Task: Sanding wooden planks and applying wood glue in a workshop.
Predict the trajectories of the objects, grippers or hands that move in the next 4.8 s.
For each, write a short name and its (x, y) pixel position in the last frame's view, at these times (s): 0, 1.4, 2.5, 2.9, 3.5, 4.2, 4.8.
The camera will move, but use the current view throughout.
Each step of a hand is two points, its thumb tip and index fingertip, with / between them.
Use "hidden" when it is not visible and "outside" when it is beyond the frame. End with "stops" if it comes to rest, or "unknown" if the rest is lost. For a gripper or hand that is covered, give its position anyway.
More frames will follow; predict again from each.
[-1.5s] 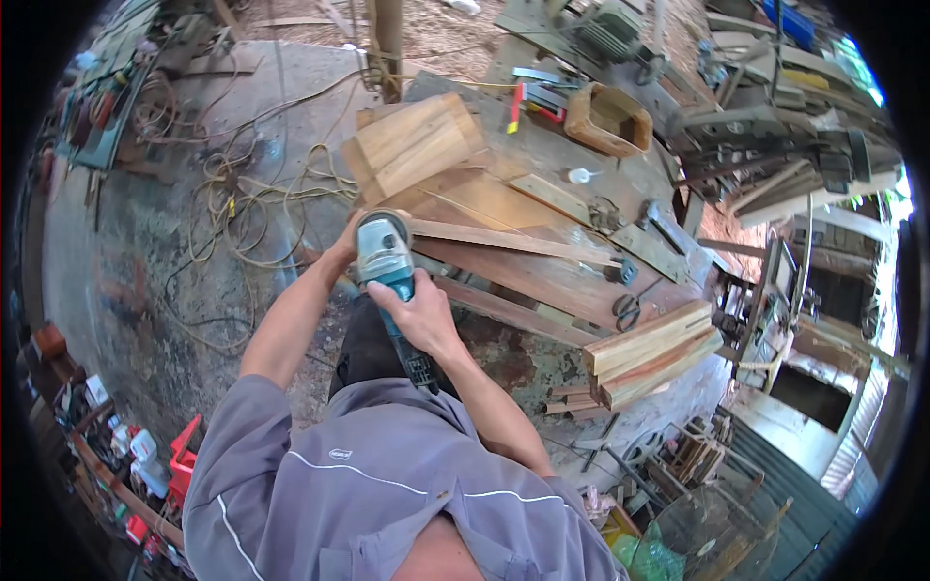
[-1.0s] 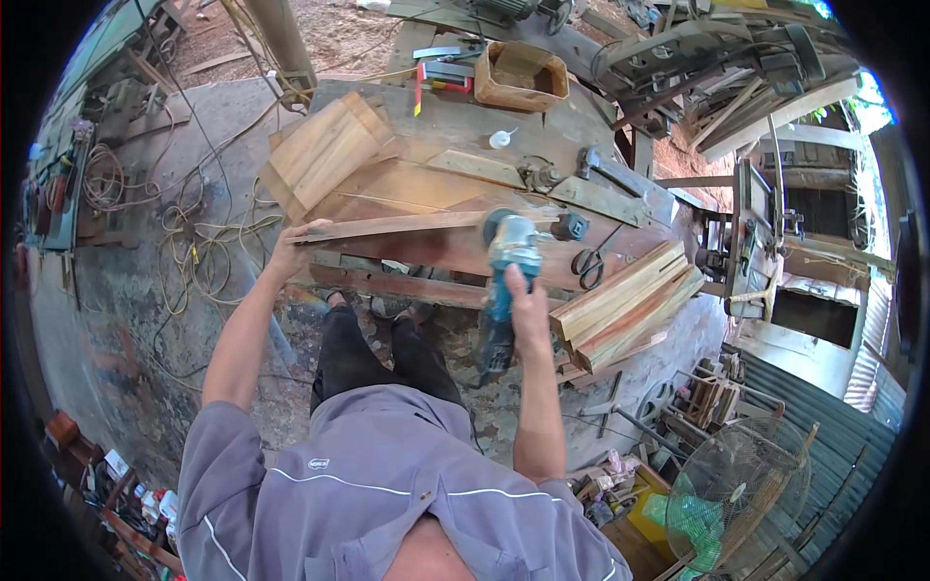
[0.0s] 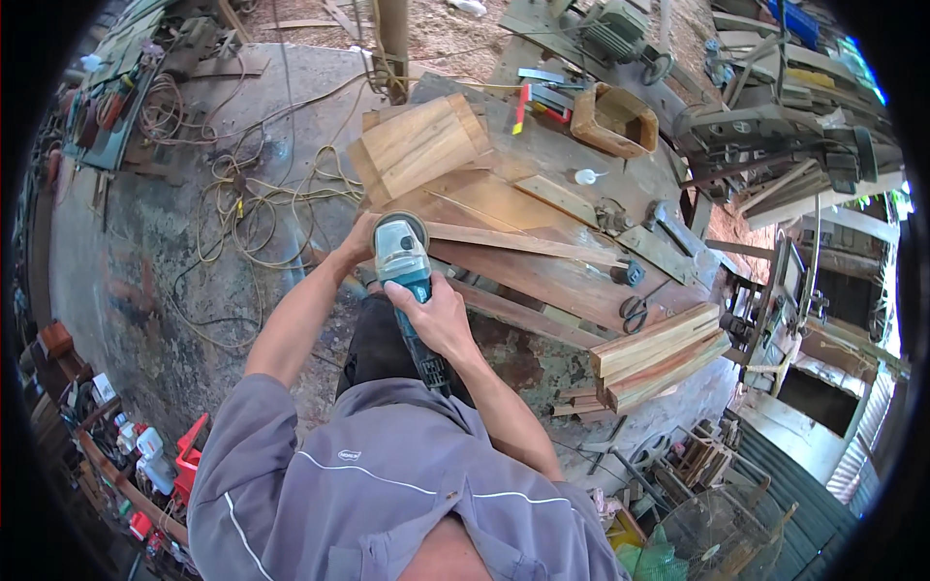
teal angle grinder with sanding disc: (410, 288) (430, 290) (573, 379) (568, 386) (567, 377) stops
long wooden plank with dark knot: (494, 243) (501, 241) (501, 237) (496, 234) (437, 255) (448, 267) (450, 260)
left hand: (401, 231)/(413, 220) (394, 230)/(404, 223) (489, 248)/(489, 210) (456, 253)/(441, 236) (409, 270)/(394, 267) (445, 305)/(456, 276) (458, 262)/(436, 228)
right hand: (396, 287)/(422, 285) (418, 291)/(441, 286) (601, 381)/(572, 366) (595, 387)/(569, 371) (596, 376)/(567, 362) (592, 368)/(560, 357) (590, 372)/(560, 358)

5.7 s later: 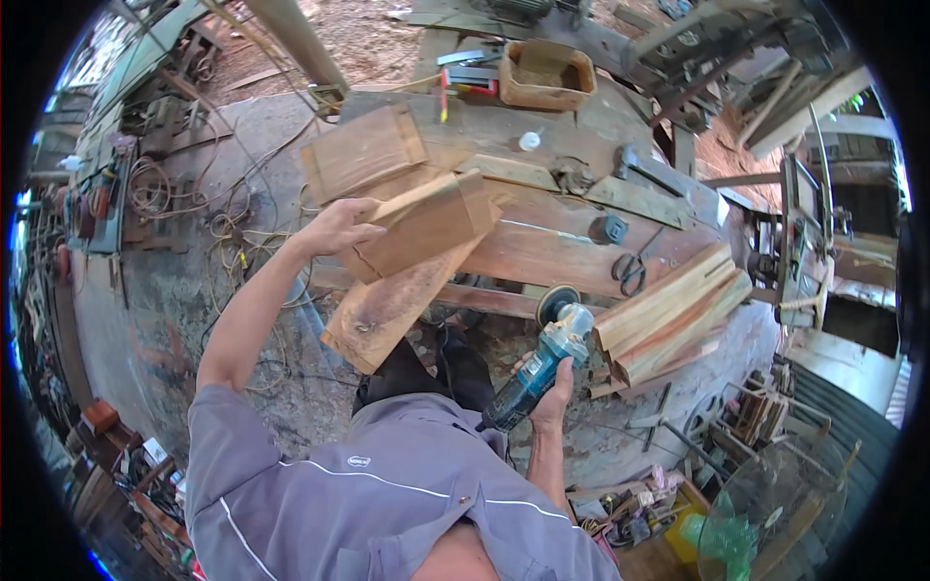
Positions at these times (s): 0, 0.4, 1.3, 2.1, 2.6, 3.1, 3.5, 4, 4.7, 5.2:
teal angle grinder with sanding disc: (541, 363) (550, 382) (540, 361) (549, 361) (501, 308) (534, 328) (491, 328) (526, 355) (482, 311) (471, 310)
long wooden plank with dark knot: (405, 285) (405, 285) (411, 260) (401, 270) (400, 279) stops
short wooden panel with tenoned ends: (417, 227) (501, 259) (499, 256) (499, 256) (499, 256) (499, 240) (503, 242) (498, 248) (488, 251) (487, 251)
left hand: (382, 229)/(386, 210) (491, 226)/(491, 217) (427, 310)/(390, 253) (424, 303)/(374, 262) (408, 240)/(398, 220) (446, 221)/(450, 205) (447, 221)/(454, 201) (450, 279)/(475, 215) (438, 221)/(454, 201) unknown
right hand: (574, 359)/(540, 350) (579, 380)/(550, 366) (571, 352)/(538, 345) (575, 355)/(544, 349) (499, 301)/(497, 302) (545, 322)/(526, 320) (491, 327)/(490, 323) (534, 354)/(529, 347) (485, 307)/(486, 306) (470, 304)/(475, 306)

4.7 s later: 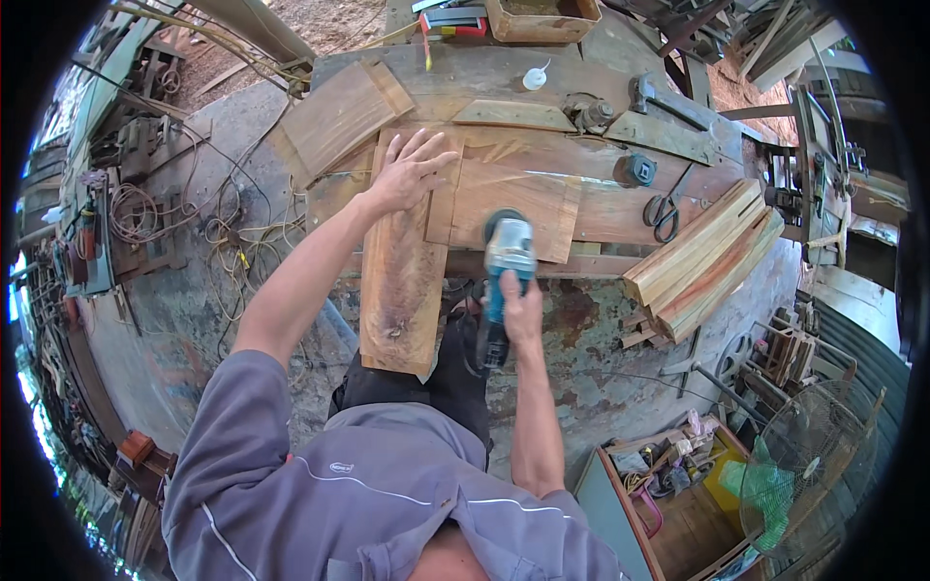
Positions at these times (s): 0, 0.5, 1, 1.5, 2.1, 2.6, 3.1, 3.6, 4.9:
teal angle grinder with sanding disc: (504, 277) (492, 278) (522, 289) (506, 289) (536, 291) (522, 290) (536, 289) (539, 285) (473, 258)
right hand: (508, 273)/(507, 270) (491, 273)/(496, 272) (520, 281)/(517, 279) (499, 283)/(501, 283) (540, 277)/(528, 279) (520, 282)/(514, 278) (537, 280)/(526, 280) (543, 269)/(528, 274) (475, 249)/(487, 251)

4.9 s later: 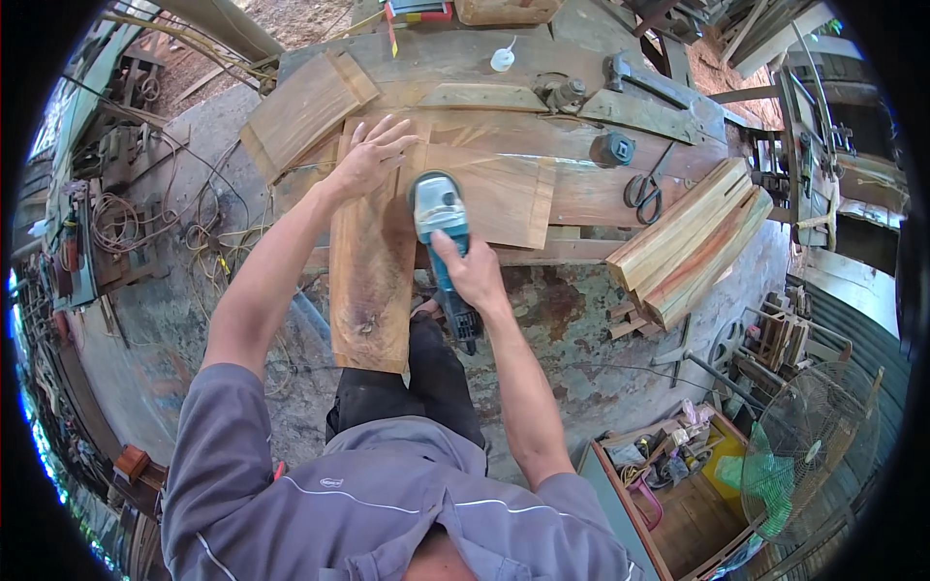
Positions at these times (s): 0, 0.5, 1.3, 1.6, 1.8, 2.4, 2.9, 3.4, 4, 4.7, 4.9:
teal angle grinder with sanding disc: (446, 247) (456, 246) (522, 250) (454, 234) (518, 247) (533, 229) (524, 228) (525, 224) (503, 222) (472, 214) (541, 236)
left hand: (401, 159)/(417, 140) (402, 158)/(415, 140) (399, 161)/(416, 142) (388, 154)/(391, 132) (400, 223)/(395, 211) (399, 226)/(390, 234) stops
right hand: (446, 236)/(461, 239) (457, 235)/(465, 239) (529, 230)/(508, 239) (453, 223)/(465, 229) (528, 231)/(510, 237) (536, 212)/(522, 224) (532, 208)/(514, 221) (534, 204)/(516, 218) (502, 205)/(499, 217) (469, 198)/(473, 211) (543, 216)/(522, 228)

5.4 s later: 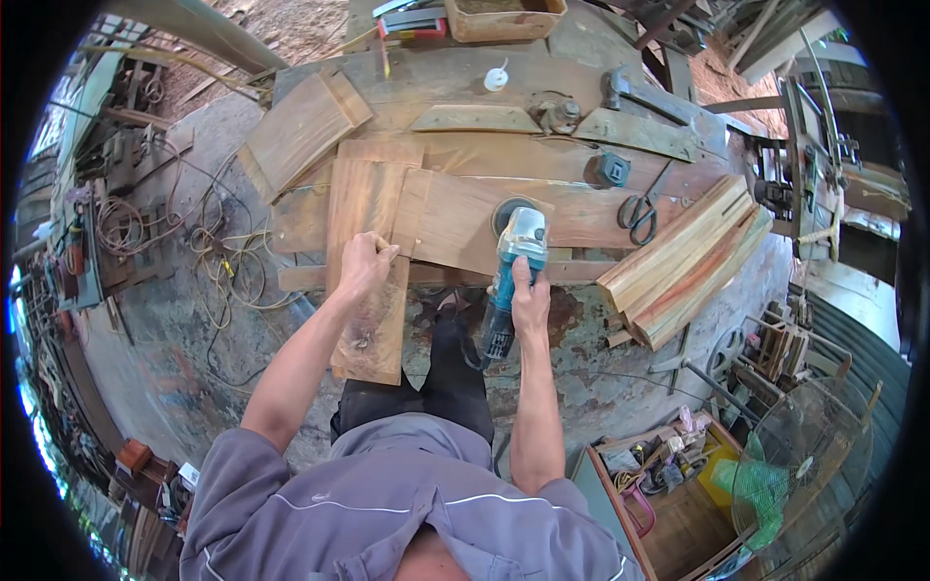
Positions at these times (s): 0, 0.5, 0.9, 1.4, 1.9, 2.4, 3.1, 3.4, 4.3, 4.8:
teal angle grinder with sanding disc: (514, 270) (510, 283) (499, 283) (481, 287) (457, 302) (555, 357) (564, 352) (568, 345) (496, 275) (581, 275)
short wooden panel with tenoned ends: (472, 224) (472, 223) (469, 223) (471, 224) (469, 222) (469, 220) (484, 196) (499, 195) (514, 197) (509, 194)
left hand: (396, 247)/(385, 253) (394, 245)/(384, 253) (388, 186)/(386, 176) (405, 182)/(416, 166) (405, 180)/(416, 164) (433, 263)/(466, 218) (459, 204)/(476, 177) (448, 199)/(456, 173) (463, 216)/(465, 194) (463, 212)/(460, 194)
right hand: (510, 256)/(503, 260) (509, 269)/(496, 274) (496, 273)/(492, 274) (476, 283)/(478, 278) (448, 303)/(463, 298) (574, 361)/(552, 345) (594, 360)/(557, 341) (597, 352)/(558, 334) (486, 276)/(493, 274) (580, 257)/(561, 269)

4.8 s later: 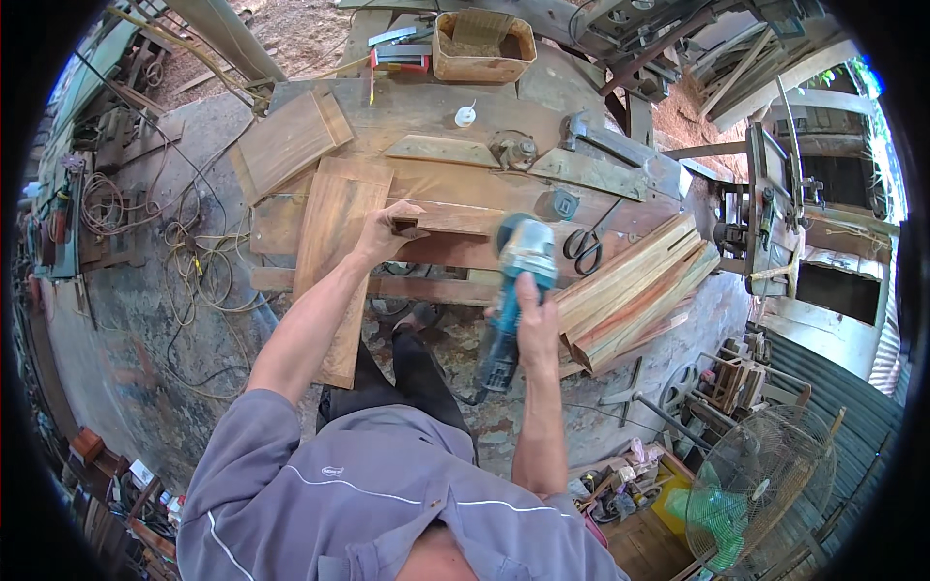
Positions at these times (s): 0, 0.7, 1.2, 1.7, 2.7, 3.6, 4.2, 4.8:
teal angle grinder with sanding disc: (520, 293) (537, 297) (501, 292) (427, 280) (524, 296) (552, 298) (551, 293) (464, 288)
right hand: (519, 276)/(504, 288) (546, 276)/(526, 285) (502, 277)/(493, 285) (419, 274)/(434, 273) (528, 277)/(514, 287) (564, 275)/(545, 281) (568, 268)/(546, 277) (455, 289)/(464, 290)

